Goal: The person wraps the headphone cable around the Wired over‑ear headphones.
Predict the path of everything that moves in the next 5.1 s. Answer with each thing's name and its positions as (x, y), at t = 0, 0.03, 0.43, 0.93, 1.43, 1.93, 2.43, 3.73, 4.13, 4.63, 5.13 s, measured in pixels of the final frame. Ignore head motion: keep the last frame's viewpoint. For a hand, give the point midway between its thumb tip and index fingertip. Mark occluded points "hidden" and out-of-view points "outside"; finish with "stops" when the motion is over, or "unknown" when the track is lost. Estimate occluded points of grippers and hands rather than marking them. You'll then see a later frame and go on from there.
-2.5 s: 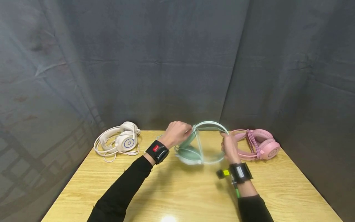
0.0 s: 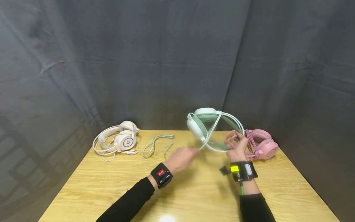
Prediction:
mint green wired headphones: (213, 129) (213, 129) (217, 125) (214, 124) (201, 131) (206, 134) (200, 145) (201, 148) (204, 142) (209, 137) (211, 133)
left hand: (198, 157) (198, 157) (191, 154) (180, 151) (182, 147) (175, 137) (177, 131) (189, 123) (197, 130) (202, 136) (201, 143)
right hand: (241, 136) (241, 136) (243, 138) (238, 134) (228, 135) (232, 135) (228, 136) (226, 139) (228, 136) (232, 134) (237, 135)

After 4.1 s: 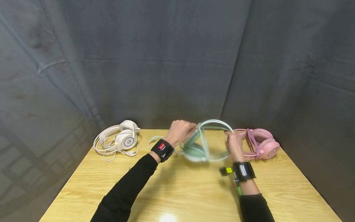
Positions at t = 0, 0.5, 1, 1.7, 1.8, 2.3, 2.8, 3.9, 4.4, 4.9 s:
mint green wired headphones: (205, 142) (211, 136) (213, 133) (215, 129) (216, 130) (215, 127) (215, 127) (220, 123) (219, 121) (210, 129)
left hand: (198, 129) (204, 135) (202, 142) (209, 151) (208, 153) (202, 154) (202, 154) (186, 150) (181, 150) (181, 144)
right hand: (230, 136) (234, 133) (239, 134) (242, 135) (244, 136) (243, 136) (242, 137) (246, 138) (244, 134) (238, 133)

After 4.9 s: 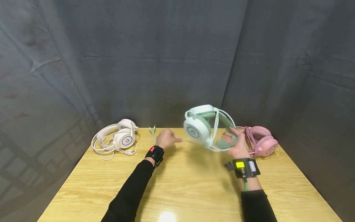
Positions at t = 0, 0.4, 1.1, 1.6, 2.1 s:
mint green wired headphones: (207, 127) (203, 131) (200, 146) (196, 153) (198, 148)
left hand: (179, 142) (180, 141) (178, 128) (185, 123) (187, 120)
right hand: (235, 131) (230, 132) (228, 135) (221, 139) (222, 137)

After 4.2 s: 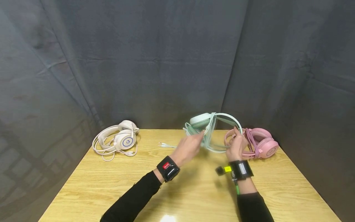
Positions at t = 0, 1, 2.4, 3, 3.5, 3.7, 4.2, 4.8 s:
mint green wired headphones: (211, 131) (214, 128) (204, 131) (201, 136) stops
left hand: (204, 139) (205, 152) (201, 143) (199, 145) (201, 143) (200, 143) (204, 148) (204, 153)
right hand: (237, 131) (242, 135) (230, 134) (224, 138) (223, 133) (222, 135) (224, 138) (222, 137)

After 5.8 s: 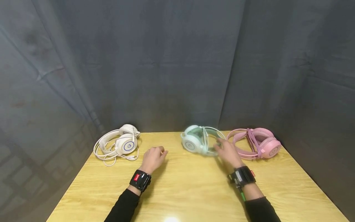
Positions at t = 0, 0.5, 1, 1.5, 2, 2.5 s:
white wired headphones: (118, 142) (118, 142) (118, 142) (118, 143) (119, 143) (125, 139)
left hand: (167, 154) (146, 144) (126, 143) (124, 145) (127, 148) (133, 140)
right hand: (218, 142) (217, 142) (217, 143) (215, 144) (213, 144) (205, 144)

